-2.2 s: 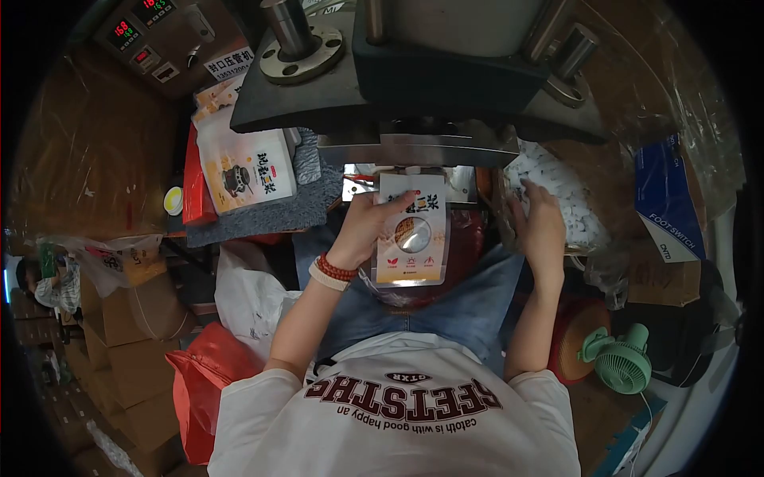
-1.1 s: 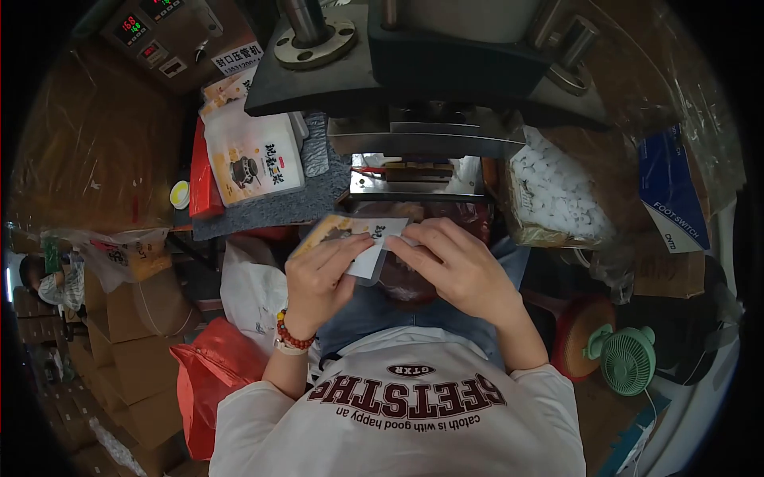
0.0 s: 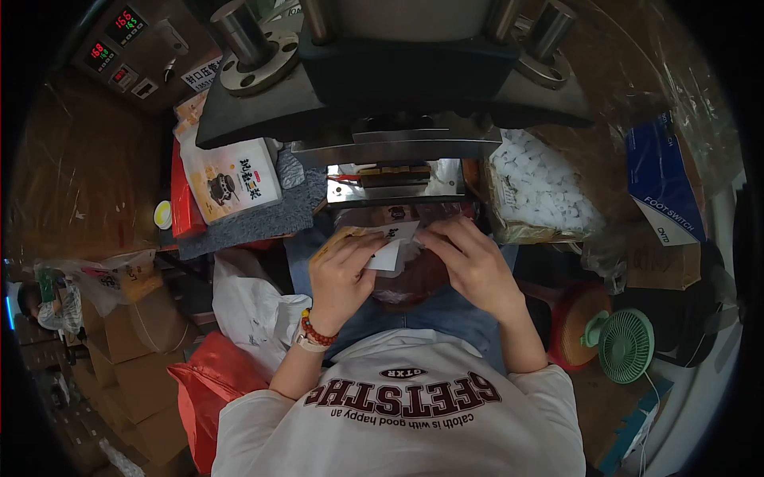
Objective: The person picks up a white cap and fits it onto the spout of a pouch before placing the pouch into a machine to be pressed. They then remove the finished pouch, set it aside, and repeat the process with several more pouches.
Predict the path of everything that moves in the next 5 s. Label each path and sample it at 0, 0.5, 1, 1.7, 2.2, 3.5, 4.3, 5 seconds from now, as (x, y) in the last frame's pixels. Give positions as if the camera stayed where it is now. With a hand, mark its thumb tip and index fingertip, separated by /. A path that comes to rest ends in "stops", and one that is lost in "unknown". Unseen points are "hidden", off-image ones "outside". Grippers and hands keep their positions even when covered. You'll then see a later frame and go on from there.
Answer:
printed soy milk pouch: (376, 243) (389, 252) (399, 227) (399, 233) (399, 233) hidden hidden hidden
printed soy milk pouch: (233, 179) (233, 179) (233, 179) (266, 218) (273, 232) (398, 223) hidden hidden
printed soy milk pouch: hidden hidden hidden (227, 176) (227, 176) (237, 189) (390, 263) (382, 215)
printed soy milk pouch: hidden hidden hidden hidden hidden hidden (234, 185) (252, 205)
white spout cap: hidden hidden hidden (514, 175) (393, 283) hidden hidden hidden
white spout cap: hidden hidden hidden hidden hidden (494, 225) (394, 198) (391, 183)
left hand: (365, 264)/(381, 240) (394, 265)/(395, 254) (389, 189)/(396, 193) (264, 246)/(278, 224) (272, 252)/(278, 230) (286, 222)/(258, 188) (389, 235)/(389, 245) (286, 242)/(270, 201)
right hand: (445, 260)/(424, 231) (422, 252)/(413, 225) (504, 178)/(507, 163) (510, 185)/(515, 169) (396, 296)/(397, 274) (484, 227)/(498, 206) (457, 217)/(471, 187) (491, 212)/(493, 190)

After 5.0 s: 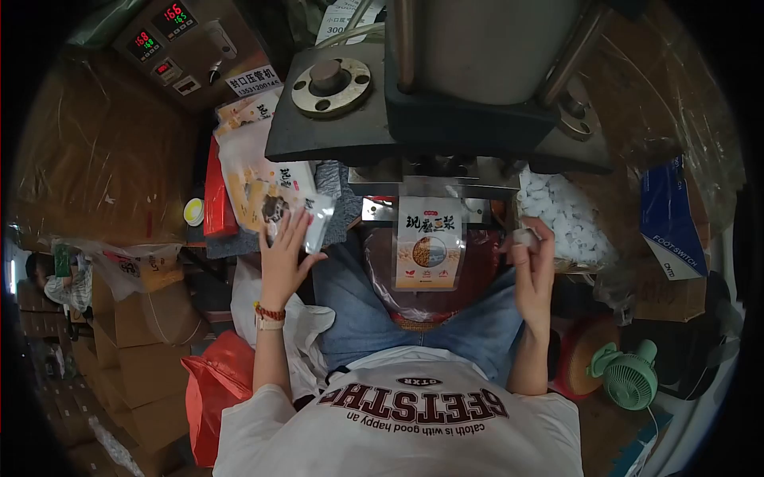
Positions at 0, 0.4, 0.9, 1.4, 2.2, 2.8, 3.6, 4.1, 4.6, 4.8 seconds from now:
printed soy milk pouch: (290, 215) (351, 259) (410, 290) (432, 248) (432, 266) (432, 266) hidden hidden hidden hidden
printed soy milk pouch: hidden (272, 188) (272, 188) (272, 188) (320, 239) (376, 277) (422, 286) (429, 250) (428, 243) (428, 243)
printed soy milk pouch: hidden hidden hidden hidden (272, 186) (272, 186) (272, 186) (272, 186) (307, 236) (332, 242)
white spout cap: (523, 237) (397, 283) (435, 293) hidden hidden hidden hidden hidden hidden hidden
white spout cap: hidden hidden hidden hidden hidden hidden (446, 256) (440, 232) (433, 208) (430, 198)
left hand: (317, 253)/(306, 213) (350, 280)/(370, 259) (388, 290)/(408, 271) (427, 215)/(431, 213) (317, 261)/(326, 235) (366, 294)/(370, 274) (413, 290)/(416, 279) (420, 225)/(420, 229) (308, 261)/(317, 237) (328, 262)/(336, 240)
right hand: (516, 242)/(519, 222) (402, 295)/(398, 277) (428, 306)/(435, 283) (529, 209)/(537, 188) (524, 193)/(530, 177) (532, 204)/(532, 194) (449, 274)/(449, 254) (526, 223)/(520, 201) (528, 220)/(527, 209) (529, 223)/(529, 208)

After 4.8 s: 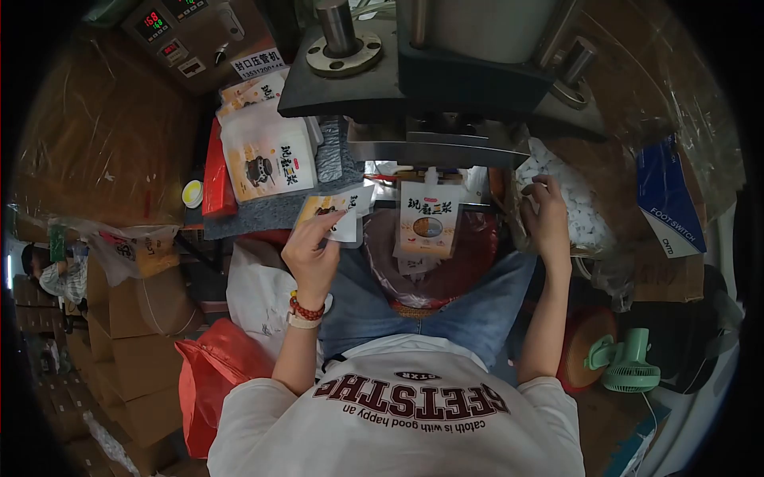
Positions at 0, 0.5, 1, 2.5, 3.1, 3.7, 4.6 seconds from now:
printed soy milk pouch: (333, 216) (369, 231) (424, 253) (404, 240) hidden hidden hidden
printed soy milk pouch: (269, 163) (269, 163) (269, 163) (294, 193) (368, 231) (431, 240) (433, 203)
printed soy milk pouch: hidden hidden hidden hidden (292, 170) (292, 170) (357, 230)
white spout cap: hidden (484, 243) (445, 222) hidden hidden hidden hidden
white spout cap: hidden hidden hidden hidden (453, 253) (432, 181) hidden
left hand: (328, 238)/(337, 215) (361, 253)/(381, 231) (417, 262)/(421, 254) (348, 228)/(333, 193) (362, 259)/(375, 238) (426, 219)/(430, 226) (354, 250)/(367, 229)
right hand: (528, 204)/(528, 189) (483, 255)/(488, 233) (445, 239)/(457, 214) (535, 190)/(533, 174) (451, 260)/(460, 251) (502, 214)/(530, 183) (432, 245)/(439, 225)

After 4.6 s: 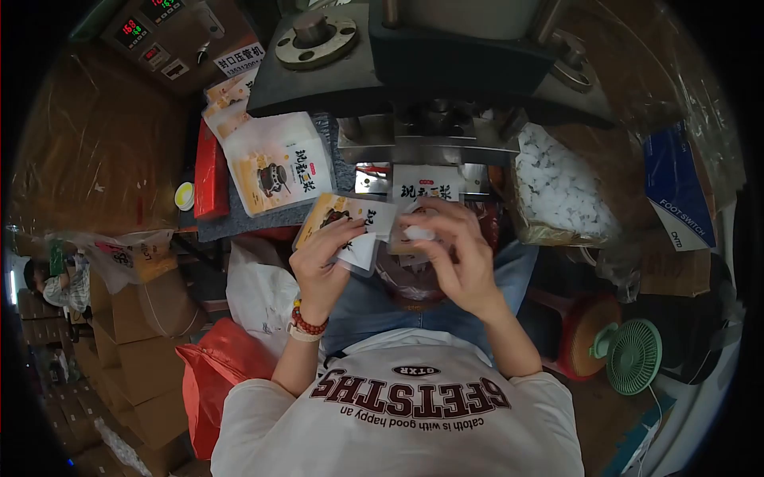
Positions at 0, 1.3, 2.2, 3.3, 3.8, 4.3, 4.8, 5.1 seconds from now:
printed soy milk pouch: (346, 229) (423, 213) hidden hidden hidden hidden hidden hidden
printed soy milk pouch: (282, 171) (320, 217) (429, 219) hidden hidden hidden hidden hidden
printed soy milk pouch: hidden (279, 168) (279, 168) (427, 247) (425, 216) (425, 216) hidden hidden
printed soy milk pouch: hidden hidden hidden (280, 168) (280, 168) (327, 221) (426, 245) (434, 224)
white spout cap: hidden hidden hidden hidden hidden (505, 203) (442, 211) (429, 162)
left hand: (347, 248)/(359, 225) (320, 240)/(327, 216) (421, 184)/(429, 187) (427, 244)/(425, 243) (399, 189)/(377, 171) (318, 242)/(330, 212) (405, 265)/(407, 258) (429, 200)/(434, 202)
right hand: (426, 242)/(434, 220) (481, 236)/(496, 196) (525, 184)/(526, 170) (462, 218)/(482, 177) (526, 183)/(527, 167) (501, 215)/(500, 194) (454, 243)/(448, 206) (536, 184)/(544, 171)

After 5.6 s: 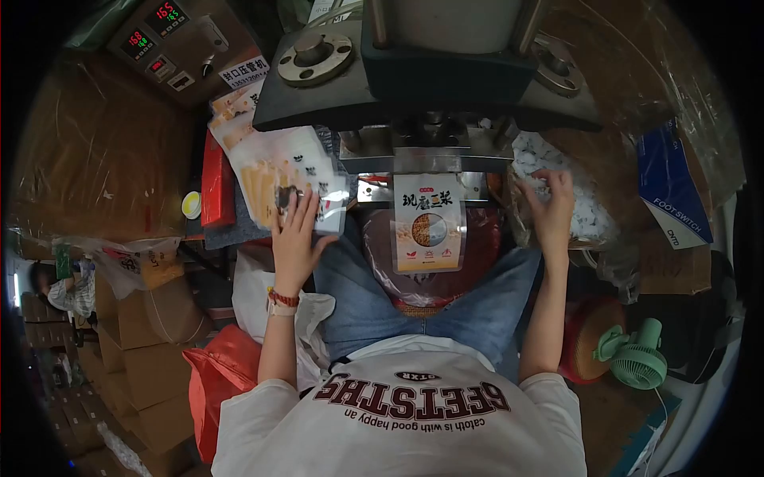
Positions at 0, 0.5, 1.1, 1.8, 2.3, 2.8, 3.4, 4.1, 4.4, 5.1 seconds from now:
printed soy milk pouch: (304, 200) (369, 252) (428, 229) (424, 194) hidden hidden hidden hidden hidden hidden
printed soy milk pouch: hidden (290, 191) (290, 191) (350, 235) (407, 264) (427, 227) (425, 219) hidden hidden hidden
printed soy milk pouch: hidden hidden hidden (284, 177) (284, 177) (284, 177) (330, 227) (428, 226) (423, 220) (423, 220)
printed soy milk pouch: hidden hidden hidden hidden hidden hidden (285, 177) (285, 177) (285, 177) (381, 267)
white spout cap: (428, 186) (428, 206) hidden hidden hidden hidden hidden hidden hidden hidden
white spout cap: (537, 186) (414, 262) hidden hidden hidden hidden hidden hidden hidden hidden
white spout cap: hidden hidden hidden (399, 246) (440, 250) hidden hidden hidden hidden hidden
white spout cap: hidden hidden hidden hidden hidden hidden (448, 229) (424, 169) (424, 176) (425, 200)
left hand: (328, 236)/(317, 195) (356, 267)/(378, 245) (422, 201)/(427, 200) (343, 258)/(358, 235) (407, 268)/(418, 256) (420, 193)/(425, 198) (327, 249)/(340, 225) (420, 198)/(429, 201) (389, 194)/(362, 171) (361, 273)/(384, 251)
right hand: (525, 185)/(535, 175) (419, 283)/(418, 255) (526, 199)/(532, 187) (409, 256)/(405, 235) (440, 261)/(441, 234) (524, 199)/(530, 187) (442, 241)/(450, 218) (533, 178)/(542, 163) (521, 184)/(525, 172) (420, 273)/(412, 251)

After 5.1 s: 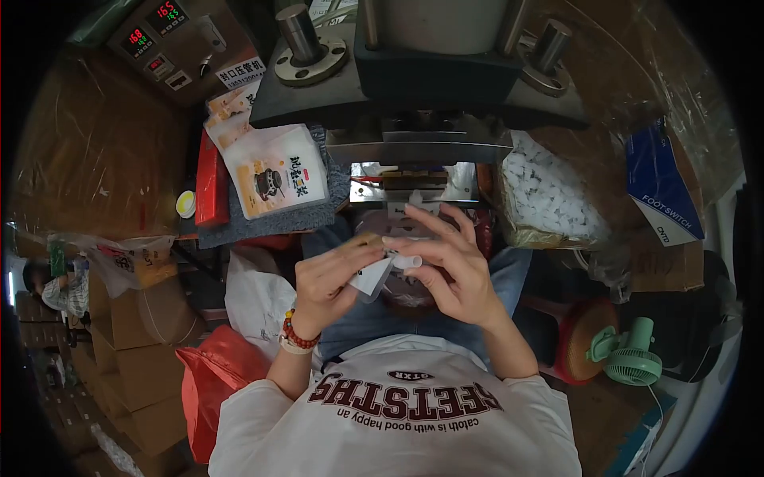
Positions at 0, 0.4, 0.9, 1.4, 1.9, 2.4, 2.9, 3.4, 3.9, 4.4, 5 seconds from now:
printed soy milk pouch: (372, 265) (417, 234) (415, 220) (415, 220) hidden hidden hidden hidden hidden hidden hidden
printed soy milk pouch: (278, 175) (278, 175) (285, 187) (344, 230) (351, 239) (366, 248) (418, 222) (417, 206) hidden hidden hidden
printed soy milk pouch: hidden hidden hidden (280, 176) (280, 176) (280, 176) (280, 176) (302, 213) (377, 244) (419, 221) (418, 203)
printed soy milk pouch: hidden hidden hidden hidden hidden hidden hidden hidden (284, 177) (284, 177) (332, 222)
white spout cap: (406, 261) (418, 172) (416, 178) (414, 185) hidden hidden hidden hidden hidden hidden hidden
white spout cap: hidden hidden hidden (428, 264) (421, 273) (410, 250) hidden hidden hidden hidden hidden
white spout cap: hidden hidden hidden hidden hidden hidden hidden (516, 181) (413, 249) hidden hidden
left hand: (352, 270)/(375, 248) (416, 203)/(422, 207) (319, 222)/(297, 185) (338, 256)/(351, 229) (344, 264)/(360, 241) (362, 268)/(380, 248) (410, 194)/(418, 195) (308, 240)/(307, 208) (365, 264)/(378, 246) (410, 205)/(415, 203) (327, 247)/(341, 223)
right hand: (410, 270)/(402, 247) (534, 182)/(537, 169) (518, 193)/(514, 180) (440, 261)/(440, 242) (427, 279)/(416, 259) (418, 273)/(405, 244) (513, 182)/(513, 167) (512, 188)/(521, 172) (409, 269)/(409, 240) (514, 203)/(519, 197) (412, 245)/(422, 221)

